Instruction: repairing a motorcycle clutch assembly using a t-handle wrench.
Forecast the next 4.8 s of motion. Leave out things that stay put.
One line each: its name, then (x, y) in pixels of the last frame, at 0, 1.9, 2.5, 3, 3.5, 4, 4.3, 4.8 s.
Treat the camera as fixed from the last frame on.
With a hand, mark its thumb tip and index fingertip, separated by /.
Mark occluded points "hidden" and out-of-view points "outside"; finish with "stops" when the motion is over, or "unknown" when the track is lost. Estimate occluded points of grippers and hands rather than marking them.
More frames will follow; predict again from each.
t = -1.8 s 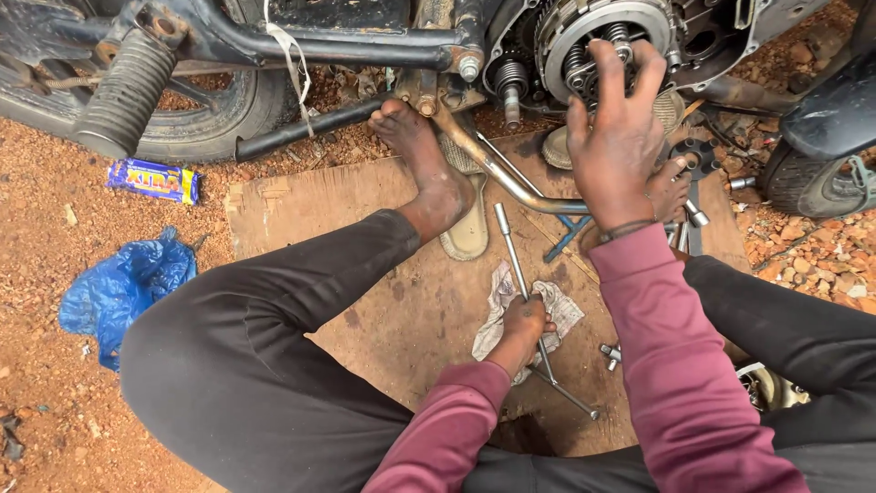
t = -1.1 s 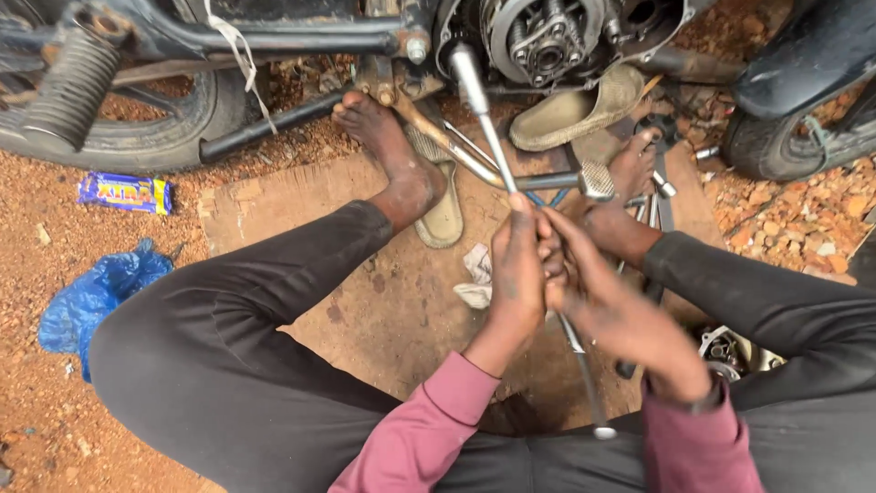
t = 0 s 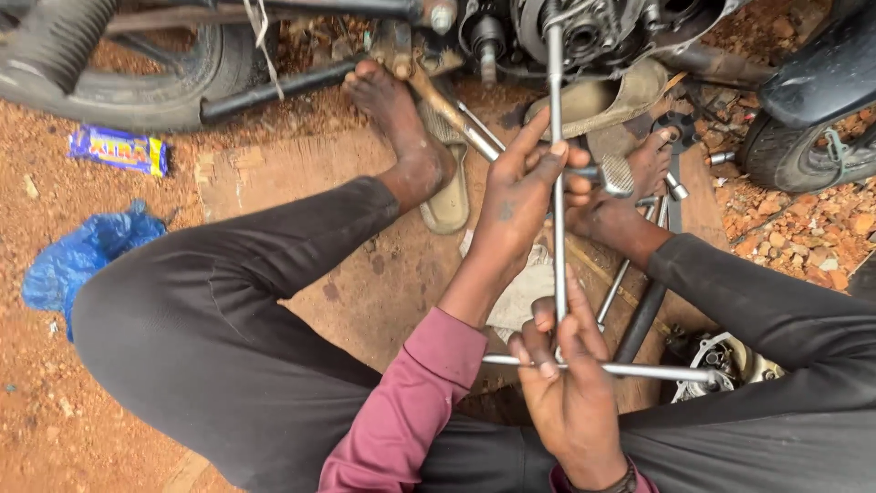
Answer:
steel T-handle socket wrench: (558, 205) (576, 189) (495, 263) (472, 288) (473, 276) stops
clutch lifter plate with centre bearing: (583, 30) (583, 30) (583, 30) (583, 30) (605, 22) (604, 30) (604, 32) (610, 16)
left hand: (567, 153)/(557, 110) (605, 128)/(597, 141) (514, 216)/(516, 230) (487, 254)/(444, 244) (568, 47)/(572, 5) (570, 44)/(569, 15) (566, 43)/(572, 11) (568, 35)/(552, 39)

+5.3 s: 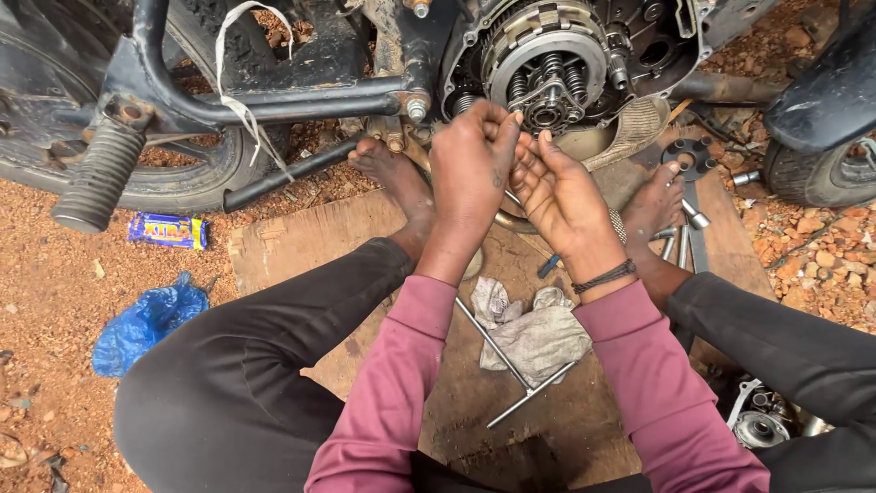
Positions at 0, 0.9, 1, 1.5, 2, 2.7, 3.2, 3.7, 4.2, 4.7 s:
steel T-handle socket wrench: (480, 329) (480, 329) (480, 329) (480, 329) (480, 329) (480, 329) (475, 338) (465, 332) (509, 311) (529, 277)
clutch lifter plate with centre bearing: (546, 110) (536, 112) (540, 112) (536, 112) (536, 113) (521, 126) stops
left hand: (516, 117)/(506, 117) (516, 125)/(511, 89) (515, 124)/(511, 94) (507, 122)/(505, 96) (508, 125)/(513, 88) (466, 124)/(465, 96) (320, 113)/(314, 109) (309, 139)/(304, 117) (374, 150)/(380, 136) (506, 170)/(499, 139)
right hand: (549, 132)/(523, 139) (543, 144)/(529, 156) (548, 140)/(532, 152) (545, 139)/(552, 134) (536, 144)/(550, 138) (503, 250)/(497, 249) (481, 349)/(481, 342) (452, 320)/(450, 309) (505, 289)/(501, 286) (520, 176)/(496, 203)

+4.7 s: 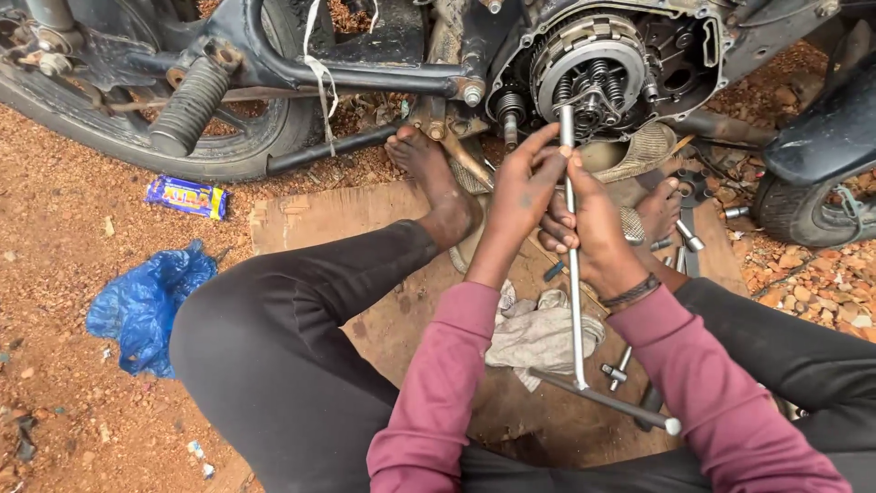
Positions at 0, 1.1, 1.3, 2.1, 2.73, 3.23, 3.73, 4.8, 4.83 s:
steel T-handle socket wrench: (572, 253) (562, 252) (559, 253) (560, 251) (587, 267) (583, 257) (580, 250) stops
left hand: (564, 153)/(557, 128) (583, 126)/(586, 148) (579, 121)/(590, 135) (590, 197)/(583, 203) (605, 199)/(601, 210) (602, 197)/(598, 207) (604, 204)/(597, 206) (625, 226)/(604, 228) (632, 229)/(611, 238)
right hand: (579, 158)/(554, 180) (551, 279)/(544, 265) (704, 436)/(704, 420) (571, 412)/(578, 398) (594, 390)/(574, 359) (588, 383)/(565, 356) (591, 383)/(580, 343) (592, 378)/(595, 332) (588, 380)/(602, 329)

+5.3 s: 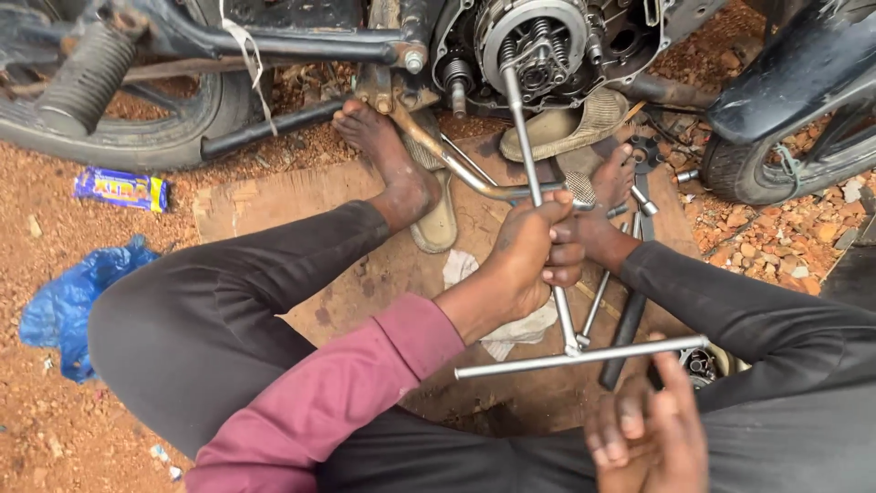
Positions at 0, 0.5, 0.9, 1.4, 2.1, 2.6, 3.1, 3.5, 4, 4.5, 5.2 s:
steel T-handle socket wrench: (539, 212) (533, 217) (544, 222) (553, 221) (494, 274) (482, 291) (470, 282) (487, 302) stops
clutch lifter plate with centre bearing: (538, 70) (538, 70) (538, 70) (538, 70) (538, 70) (543, 61) (537, 67) (526, 79) (539, 59) (553, 60) (572, 58)
left hand: (568, 196)/(564, 203) (562, 171)/(561, 192) (566, 172)/(574, 182) (566, 142)/(575, 169) (479, 205)/(500, 220) (458, 223)/(476, 241) (467, 241)/(476, 257) (501, 228)/(503, 228) (522, 76)/(509, 74) (522, 84)/(515, 87) (524, 71)/(520, 89)
right hand: (549, 217)/(543, 220) (571, 307)/(589, 283) (632, 407)/(650, 359) (575, 408)/(594, 373) (553, 129)/(568, 64) (518, 103)/(523, 64) (513, 104)/(522, 93) (550, 76)/(563, 66) (547, 84)/(575, 38) (548, 75)/(572, 45) (563, 84)/(584, 37)

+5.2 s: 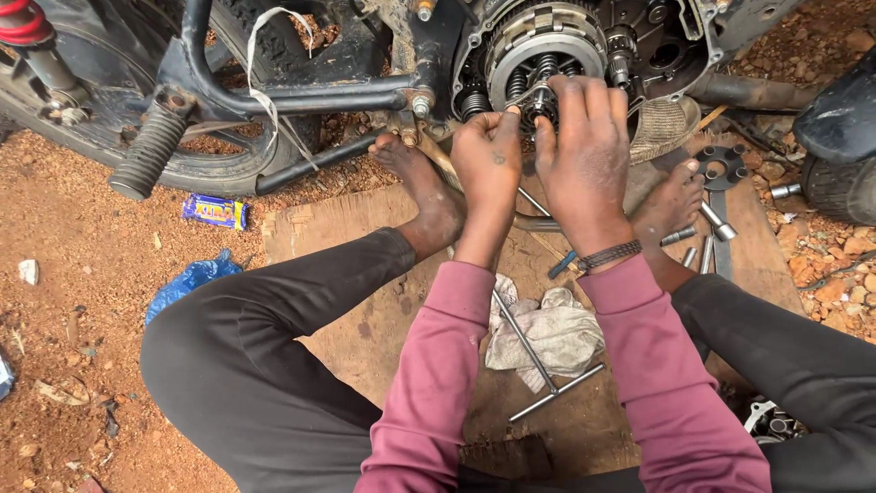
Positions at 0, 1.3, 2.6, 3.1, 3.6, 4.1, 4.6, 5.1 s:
steel T-handle socket wrench: (513, 325) (507, 282) (507, 269) (500, 269) (513, 264) (512, 256) (498, 256) (496, 260)
clutch lifter plate with centre bearing: (542, 104) (467, 121) stops
left hand: (512, 109)/(513, 125) (448, 198)/(450, 201) (500, 126)/(504, 137) (485, 128)/(499, 137) (487, 134)/(493, 145) (503, 290)/(519, 298) (507, 324)/(526, 304) (522, 313)/(535, 273)
right hand: (542, 127)/(556, 81) (483, 252)/(493, 261) (509, 152)/(485, 172) (503, 149)/(482, 175) (499, 140)/(481, 163) (480, 143)/(488, 151) (599, 338)/(602, 330) (531, 480)/(526, 393)

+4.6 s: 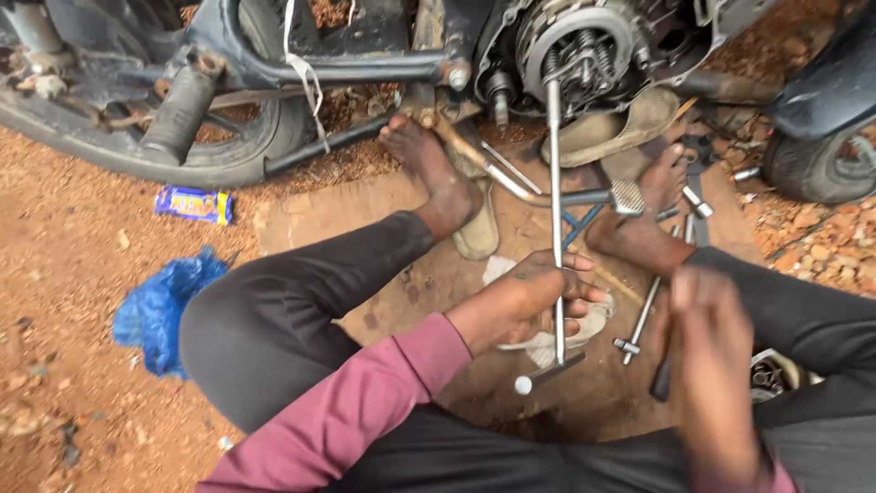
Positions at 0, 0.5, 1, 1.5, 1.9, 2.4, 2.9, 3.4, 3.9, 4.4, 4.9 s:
steel T-handle socket wrench: (557, 226) (587, 224) (585, 213) (601, 216) (590, 218) (586, 221) (583, 223) (580, 225) (526, 272) (515, 277) (515, 277)
clutch lifter plate with centre bearing: (579, 77) (579, 77) (579, 77) (579, 77) (579, 77) (579, 77) (579, 77) (579, 77) (579, 77) (579, 77) (583, 55)
left hand: (576, 288)/(590, 269) (602, 271)/(606, 237) (608, 243)/(602, 209) (616, 184)/(613, 199) (614, 170)/(606, 193) (576, 159)/(580, 174) (576, 163)/(597, 167) (585, 148)/(589, 161) (530, 245)/(537, 255) (540, 210)/(527, 211) (560, 87)/(547, 78)
right hand: (668, 294)/(666, 288) (653, 414)/(627, 339) (530, 434)/(515, 405) (627, 418)/(663, 372) (527, 430)/(524, 415) (658, 411)/(711, 378) (623, 417)/(640, 360) (561, 425)/(544, 402) (642, 293)/(637, 279) (564, 122)/(566, 123) (553, 123)/(565, 112)

